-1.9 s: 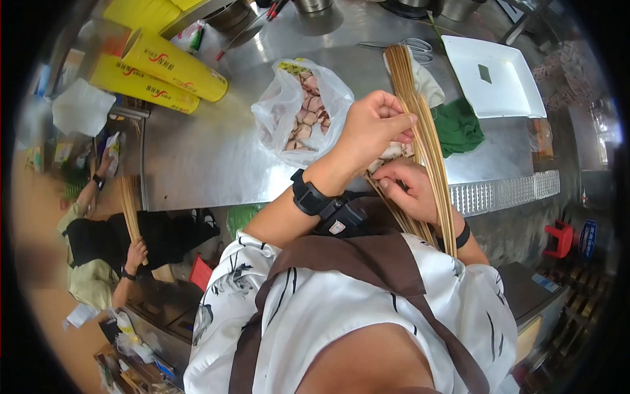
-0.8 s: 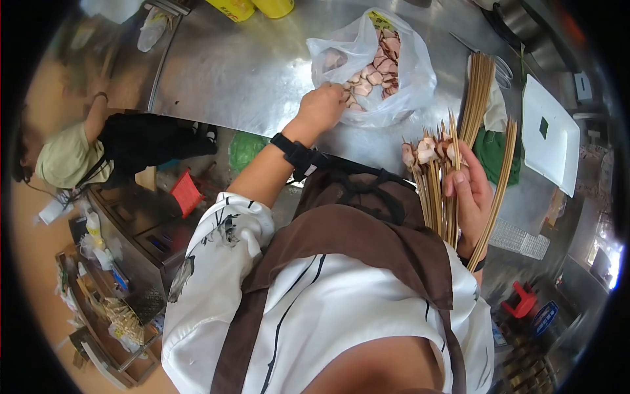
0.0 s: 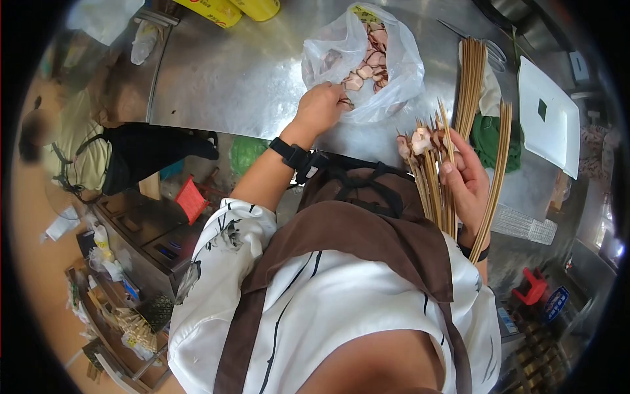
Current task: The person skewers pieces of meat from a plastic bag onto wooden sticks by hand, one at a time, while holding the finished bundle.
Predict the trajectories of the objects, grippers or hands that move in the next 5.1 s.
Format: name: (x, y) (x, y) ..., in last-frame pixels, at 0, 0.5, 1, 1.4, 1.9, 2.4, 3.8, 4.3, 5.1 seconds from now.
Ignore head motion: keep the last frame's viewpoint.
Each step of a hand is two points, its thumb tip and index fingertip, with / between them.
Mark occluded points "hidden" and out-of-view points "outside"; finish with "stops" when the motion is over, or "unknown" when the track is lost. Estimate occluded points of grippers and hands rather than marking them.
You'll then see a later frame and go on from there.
bundle of meat skewers: (430, 177) (431, 181) (435, 186) (437, 189) (438, 188) (439, 187) hidden (442, 186) (442, 186)
piece of meat: (346, 102) (354, 94) (413, 82) (430, 88) (435, 89) (437, 89) (447, 97) (449, 97) (451, 104)
left hand: (343, 105)/(340, 100) (351, 95)/(347, 90) (406, 76)/(407, 65) (424, 82)/(426, 71) (432, 85)/(433, 73) (436, 87)/(437, 75) (446, 91)/(446, 76) (445, 90)/(450, 81) (446, 95)/(452, 92)

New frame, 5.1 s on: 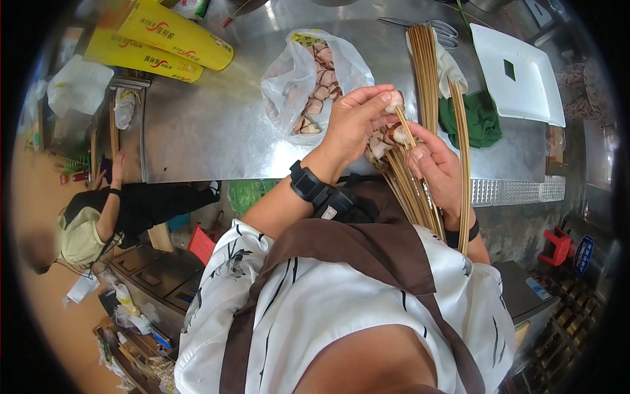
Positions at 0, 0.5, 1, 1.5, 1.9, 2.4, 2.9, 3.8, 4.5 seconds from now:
bundle of meat skewers: (406, 182) (403, 185) (403, 186) (410, 191) (411, 201) (403, 204) (394, 197) (391, 186) (394, 189)
thin bunch of bare wooden skewers: (465, 165) (461, 166) (459, 167) (454, 169) (450, 179) (446, 178) (458, 170) stops
wooden skewer: hidden hidden hidden hidden (441, 171) (433, 168) (405, 170) stops
piece of meat: (393, 101) (397, 114) (397, 121) (401, 129) hidden hidden hidden hidden hidden
piece of meat: hidden hidden hidden hidden hidden hidden (298, 140) (305, 132) (325, 112)
left hand: (384, 95)/(392, 88) (388, 107)/(395, 102) (390, 115)/(396, 113) (389, 118)/(377, 104) (428, 107)/(420, 100) (420, 110)/(410, 100) (381, 125)/(375, 103) (307, 132)/(303, 126) (325, 108)/(325, 94)
right hand: (417, 152)/(407, 124) (413, 151)/(412, 138) (410, 152)/(414, 147) (396, 181)/(391, 170) (390, 180)/(383, 169) (388, 178)/(382, 168) (406, 162)/(396, 140) (401, 161)/(393, 136) (399, 166)/(391, 139)

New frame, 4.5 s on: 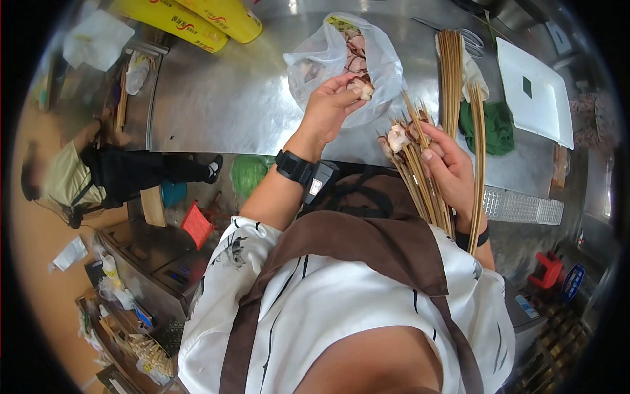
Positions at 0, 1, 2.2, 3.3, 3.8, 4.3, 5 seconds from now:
bundle of meat skewers: (419, 177) (423, 179) (433, 182) (426, 179) (423, 183) stops
thin bunch of bare wooden skewers: (480, 167) (480, 169) (479, 182) (485, 173) (480, 174) (478, 182) (478, 177)
piece of meat: (361, 90) (394, 82) (399, 78) (406, 86) (402, 88) stops
left hand: (357, 89)/(358, 76) (390, 85)/(386, 65) (386, 80)/(392, 72) (393, 76)/(397, 73) (393, 82)/(396, 75) (400, 92)/(401, 78) (394, 79)/(402, 78)

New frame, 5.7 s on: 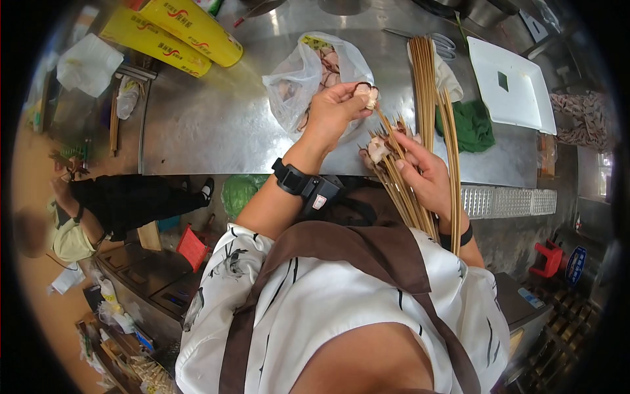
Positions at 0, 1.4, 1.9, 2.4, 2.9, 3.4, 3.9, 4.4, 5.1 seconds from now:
piece of meat: (366, 96) (372, 100) (372, 98) (374, 99) (378, 103) (379, 105) stops
left hand: (364, 94)/(367, 86) (367, 91)/(373, 89) (364, 87)/(371, 85) (368, 90)/(376, 87) (372, 95)/(380, 93) (371, 96)/(382, 96) (376, 101)/(382, 84) (377, 96)/(382, 90) (373, 99)/(380, 95)
right hand: (401, 165)/(398, 135) (409, 153)/(402, 136) stops

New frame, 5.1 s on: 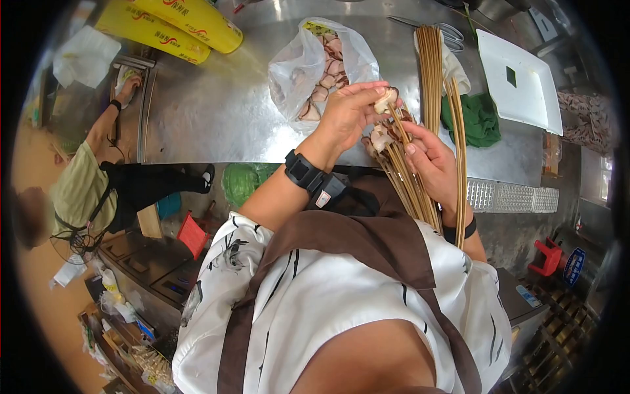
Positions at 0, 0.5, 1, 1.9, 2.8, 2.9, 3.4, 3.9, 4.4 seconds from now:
bundle of meat skewers: (407, 177) (407, 176) (409, 178) (411, 181) (418, 195) (418, 194) (415, 190) (414, 188) (411, 177)
wooden skewer: hidden hidden hidden hidden (447, 162) (446, 162) (444, 155) (445, 152) (433, 144)
piece of meat: (386, 99) (391, 107) (398, 119) (399, 121) hidden hidden hidden hidden hidden
left hand: (378, 89)/(386, 85) (385, 95)/(394, 94) (392, 107)/(402, 106) (395, 104)/(398, 107) (447, 104)/(439, 102) (445, 104)/(435, 98) (437, 99)/(427, 89) (435, 98)/(420, 78) (417, 92)/(404, 63)
right hand: (409, 147)/(401, 127) (409, 145)/(415, 140) (410, 145)/(417, 141) (404, 167)/(402, 155) (394, 165)/(393, 158) (394, 164)/(392, 157) (396, 158)/(393, 150) (396, 155)/(392, 149) (415, 134)/(405, 126)

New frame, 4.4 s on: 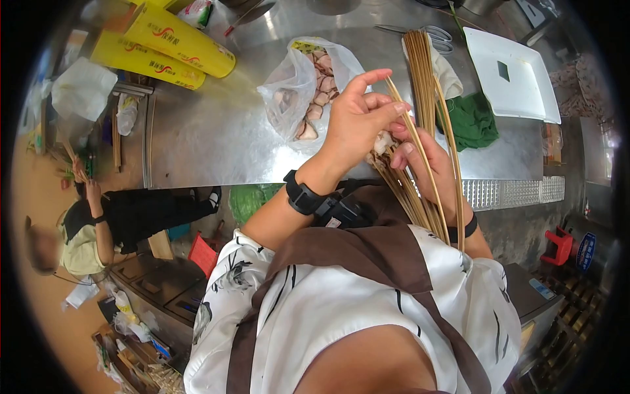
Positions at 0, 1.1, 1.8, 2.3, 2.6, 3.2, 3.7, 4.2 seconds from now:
thin bunch of bare wooden skewers: (456, 163) (457, 170) (459, 177) (458, 174) (457, 172) (460, 164) (458, 163) (455, 161)
wooden skewer: (424, 156) (417, 168) (414, 174) (412, 171) (413, 171) (410, 168) (410, 167) (401, 168)
piece of meat: hidden hidden hidden (305, 130) (305, 130) (305, 130) (306, 132) (315, 110)
left hand: (403, 106)/(389, 77) (378, 105)/(391, 93) (380, 110)/(385, 87) (380, 111)/(379, 89) (382, 111)/(385, 94) (290, 131)/(290, 117) (300, 134)/(298, 124) (311, 108)/(311, 104)
right hand: (407, 146)/(396, 140) (415, 146)/(401, 141) (410, 157)/(399, 143) (405, 160)/(395, 136) (407, 156)/(396, 132) (404, 158)/(395, 135) (402, 157)/(395, 136) (400, 165)/(388, 138)

